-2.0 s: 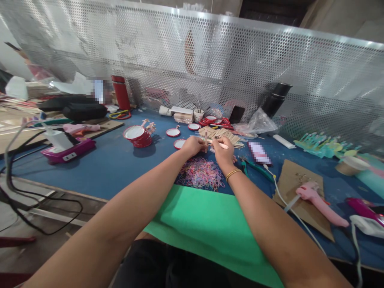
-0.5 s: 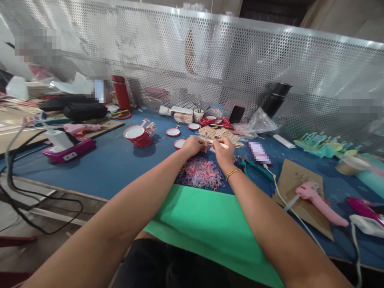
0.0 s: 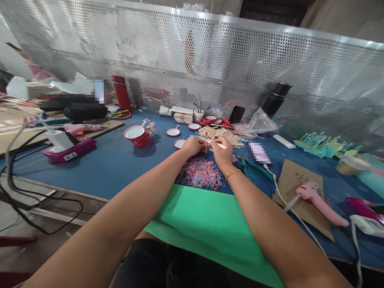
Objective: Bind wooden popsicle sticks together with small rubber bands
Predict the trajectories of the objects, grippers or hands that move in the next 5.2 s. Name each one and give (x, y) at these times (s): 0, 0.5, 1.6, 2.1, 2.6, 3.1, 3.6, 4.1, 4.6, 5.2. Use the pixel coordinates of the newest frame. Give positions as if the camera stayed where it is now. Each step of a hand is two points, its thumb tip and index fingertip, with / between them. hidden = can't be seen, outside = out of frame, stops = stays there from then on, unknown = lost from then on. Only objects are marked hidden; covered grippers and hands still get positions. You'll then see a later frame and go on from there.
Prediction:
right hand: (213, 140)/(214, 145) (214, 140)/(215, 144) (221, 140)/(218, 141) (225, 145)/(223, 143) (222, 148)/(219, 144) (219, 148)/(219, 144) (216, 149)/(217, 144) (218, 149)/(216, 143) (220, 148)/(217, 145) (216, 148)/(217, 145)

